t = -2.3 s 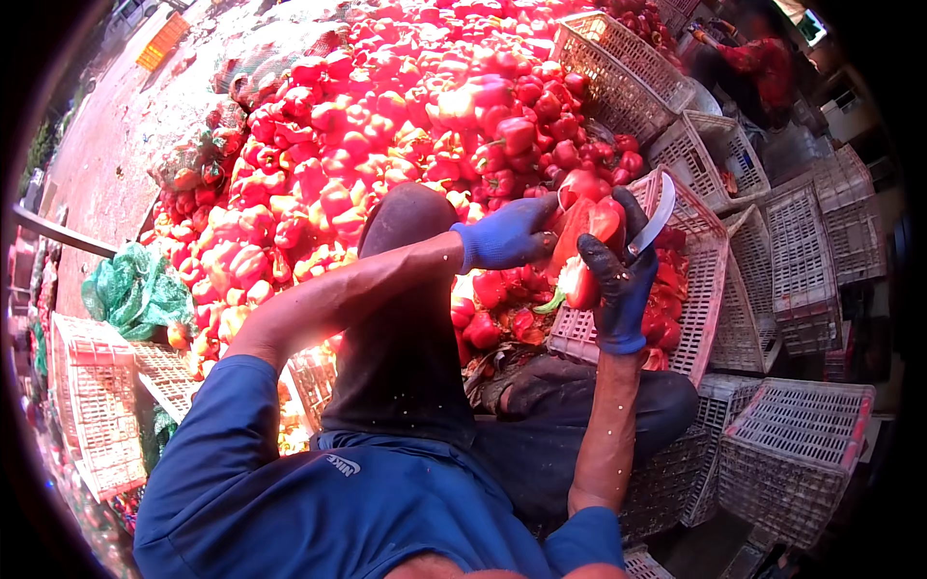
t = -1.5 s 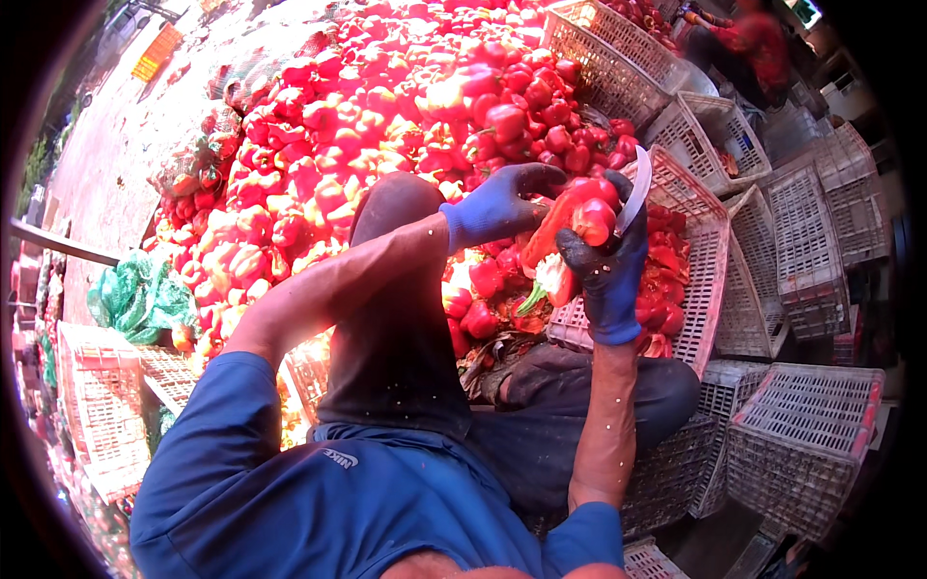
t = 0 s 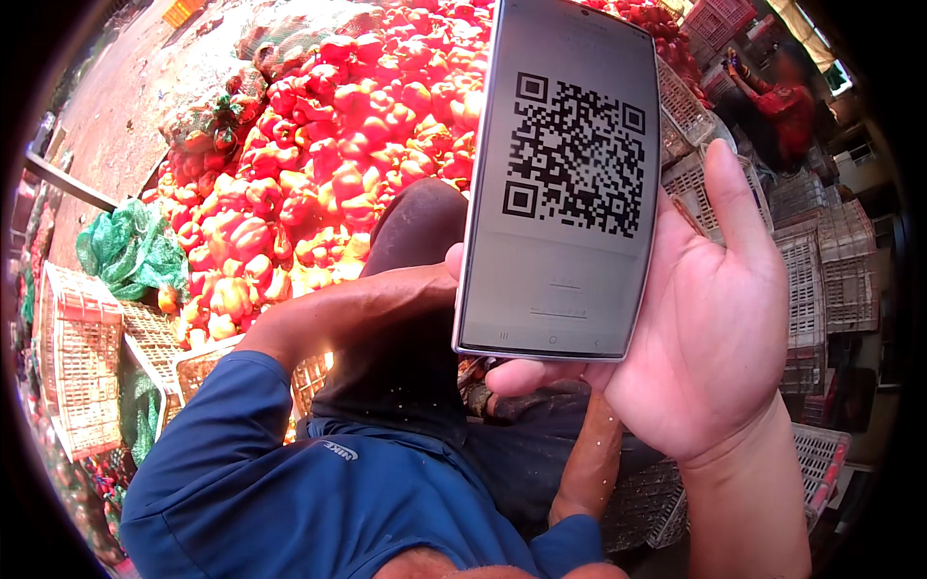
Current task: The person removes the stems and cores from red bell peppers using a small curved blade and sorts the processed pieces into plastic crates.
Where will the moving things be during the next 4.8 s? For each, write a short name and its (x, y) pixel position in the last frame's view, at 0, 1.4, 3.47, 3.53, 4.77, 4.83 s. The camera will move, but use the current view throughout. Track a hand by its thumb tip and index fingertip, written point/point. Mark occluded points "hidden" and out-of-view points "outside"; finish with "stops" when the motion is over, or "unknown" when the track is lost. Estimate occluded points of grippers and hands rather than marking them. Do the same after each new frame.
small curved knife: hidden hidden (637, 244) (634, 246) (656, 262) (659, 263)
red bell pepper: hidden hidden (521, 135) (564, 158) (591, 235) (595, 234)
left hand: (571, 329)/(584, 337) (585, 265)/(604, 250) (529, 177)/(544, 123) (560, 208)/(583, 134) (591, 245)/(603, 235) (593, 241)/(605, 233)
right hand: (729, 145)/(551, 117) (760, 204)/(639, 160) (626, 252)/(631, 214) (622, 258)/(631, 210) (598, 268)/(614, 252) (599, 271)/(617, 256)

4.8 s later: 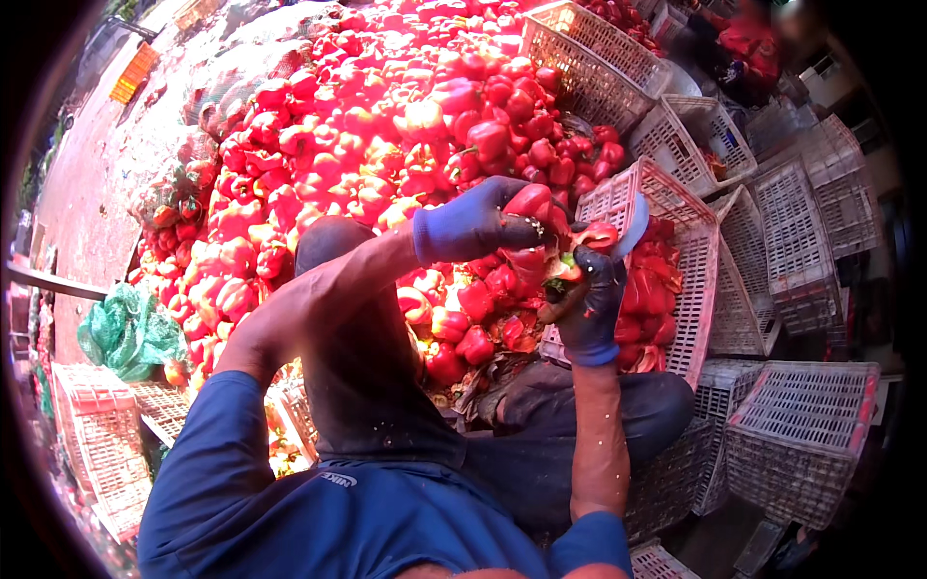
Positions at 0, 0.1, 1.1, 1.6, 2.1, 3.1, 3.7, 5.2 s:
small curved knife: (627, 240) (631, 241) (626, 241) (629, 238) (619, 236) (678, 253) (761, 289) (609, 229)
red bell pepper: (547, 229) (551, 228) (578, 260) (584, 262) (566, 243) (616, 256) hidden hidden
left hand: (547, 243)/(561, 226) (546, 238)/(563, 223) (561, 268)/(564, 256) (568, 282)/(587, 246) (547, 192)/(544, 189) (576, 269)/(590, 256) (253, 416)/(250, 417) (591, 239)/(597, 157)
right hand: (564, 262)/(578, 239) (566, 265)/(583, 243) (595, 252)/(585, 234) (607, 241)/(592, 233) (587, 236)/(579, 229) (655, 246)/(637, 237) (730, 292)/(738, 276) (587, 251)/(621, 213)

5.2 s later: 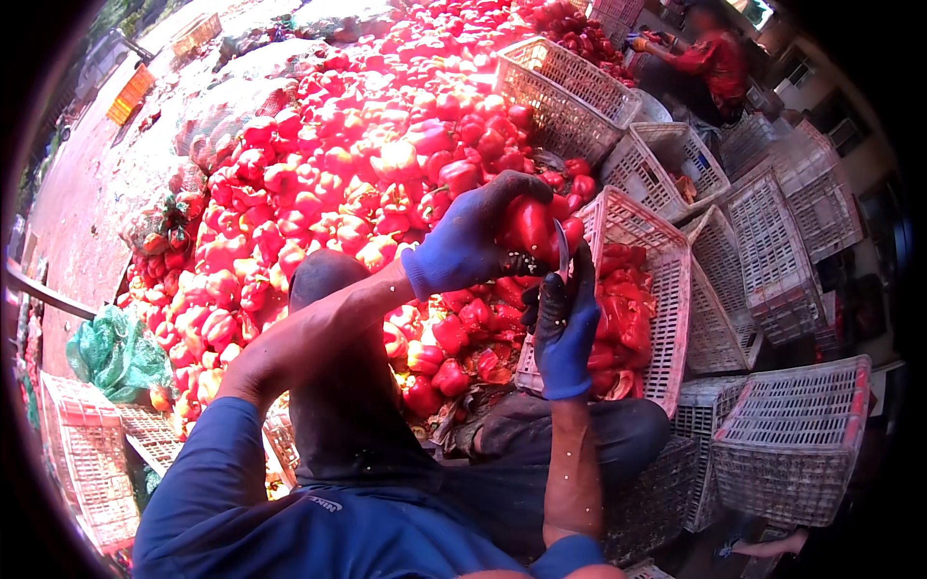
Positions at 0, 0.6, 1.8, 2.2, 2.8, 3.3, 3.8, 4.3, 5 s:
small curved knife: (562, 256) (581, 262) (633, 282) (714, 291) (577, 266) (569, 274) (685, 279) (592, 269) (581, 269)
red bell pepper: (539, 227) (528, 252) (547, 259) (500, 209) (537, 272) (543, 256) (651, 285) hidden hidden
left hand: (541, 265)/(544, 188) (524, 270)/(533, 220) (528, 280)/(541, 246) (497, 219)/(502, 189) (524, 297)/(548, 229) (530, 250)/(520, 239) (536, 253)/(542, 232) (541, 262)/(553, 223) (533, 266)/(545, 243)
right hand: (540, 277)/(575, 240) (522, 275)/(560, 230) (566, 273)/(586, 259) (655, 270)/(672, 263) (539, 284)/(552, 259) (547, 275)/(560, 271) (647, 287)/(681, 270) (547, 275)/(552, 266) (533, 276)/(544, 254)

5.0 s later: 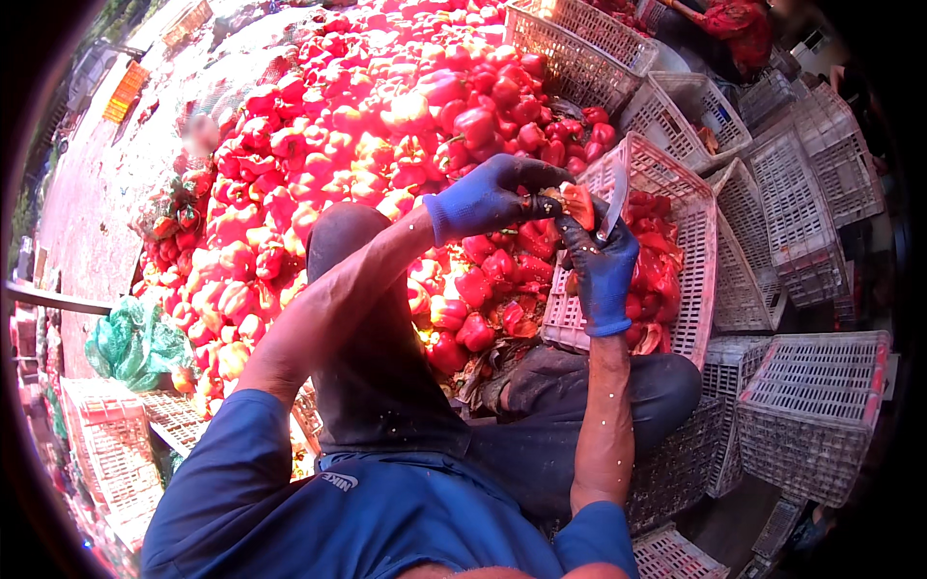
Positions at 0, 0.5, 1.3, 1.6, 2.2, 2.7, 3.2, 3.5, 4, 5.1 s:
small curved knife: (611, 213) (694, 212) (718, 213) (762, 256) (705, 225) (570, 194) (547, 228) (602, 221) (594, 215) (611, 203)
pepper core with stem: (566, 200) (528, 153) (496, 164) (271, 414) hidden hidden hidden hidden hidden hidden
red bell pepper: hidden hidden hidden hidden (311, 219) (400, 136) (531, 144) (517, 137) (543, 211) (550, 242)
left hand: (560, 209)/(571, 185) (527, 141)/(542, 138) (500, 191)/(495, 151) (281, 411)/(282, 395) (334, 253)/(329, 224) (398, 175)/(404, 104) (548, 194)/(533, 102) (525, 148)/(518, 104) (533, 221)/(550, 174) (544, 218)/(554, 186)
right hand: (561, 220)/(571, 197) (652, 217)/(671, 203) (676, 209)/(681, 207) (717, 245)/(724, 242) (664, 228)/(664, 205) (543, 205)/(569, 166) (511, 237)/(555, 194) (556, 220)/(587, 184) (534, 232)/(563, 179) (552, 228)/(556, 195)

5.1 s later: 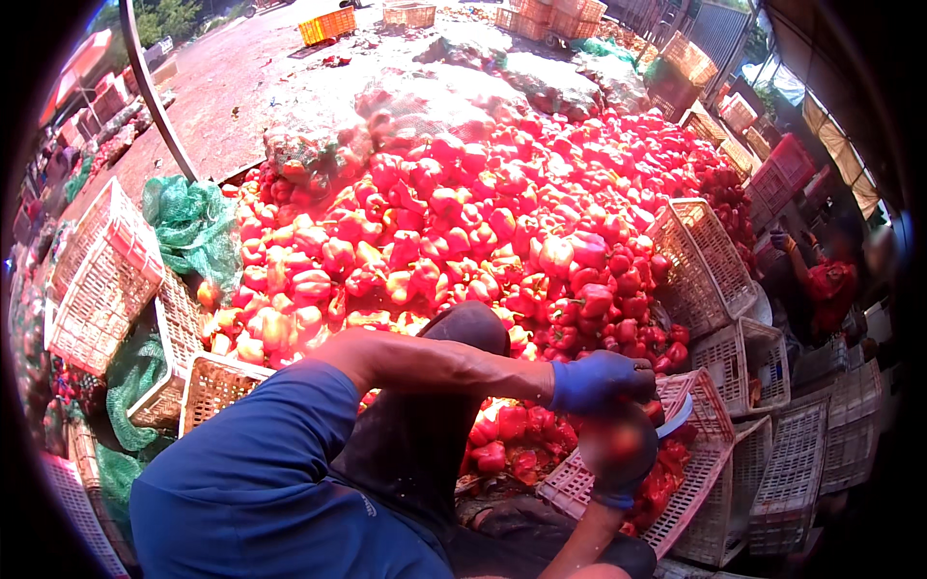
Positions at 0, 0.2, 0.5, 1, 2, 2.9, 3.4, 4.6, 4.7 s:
small curved knife: (671, 423) (676, 428) (678, 434) (688, 443) (731, 472) (675, 433) (667, 436) hidden hidden
red bell pepper: hidden hidden hidden hidden hidden (633, 378) (623, 421) (629, 396) (630, 394)
left hand: (627, 413)/(647, 395) (634, 411)/(654, 395) (640, 409)/(649, 400) (643, 260)/(642, 258) (415, 352)/(424, 308) (610, 376)/(637, 368) (646, 412)/(645, 384) (632, 416)/(638, 401) (634, 414)/(638, 401)
right hand: (622, 420)/(636, 397) (646, 428)/(652, 411) (642, 448)/(638, 431) (663, 434)/(690, 415) (707, 468)/(719, 463) (642, 421)/(669, 404) (637, 427)/(653, 418) (611, 425)/(633, 418) (613, 425)/(636, 419)

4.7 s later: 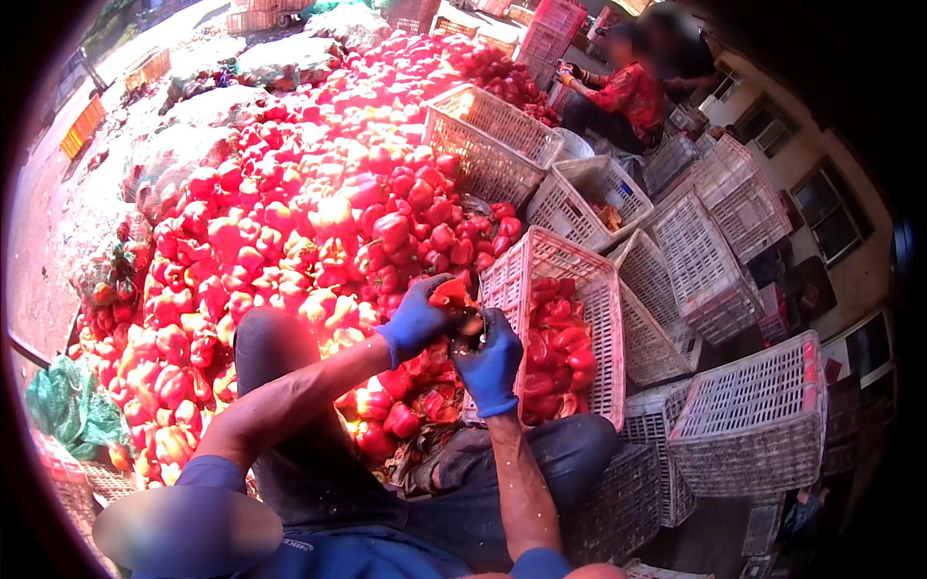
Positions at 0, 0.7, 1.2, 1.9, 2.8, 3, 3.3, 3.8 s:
small curved knife: hidden (587, 313) (602, 305) (637, 328) (613, 290) (598, 297) (556, 300) (520, 285)
red bell pepper: (453, 297) (418, 275) (199, 326) hidden hidden hidden hidden hidden
pepper core with stem: hidden (551, 304) (562, 290) (597, 317) hidden hidden hidden hidden
left hand: (470, 312)/(466, 298) (416, 237)/(422, 245) (186, 279)/(205, 269) (562, 317)/(551, 283) (231, 403)/(219, 381) (242, 394)/(221, 359) (253, 393)/(237, 386) (241, 389)/(224, 386)
right hand: (459, 333)/(475, 315) (556, 301)/(547, 301) (575, 290)/(564, 289) (581, 323)/(597, 309) (585, 314)/(588, 298) (570, 316)/(573, 300) (525, 318)/(527, 296) (482, 294)/(492, 277)

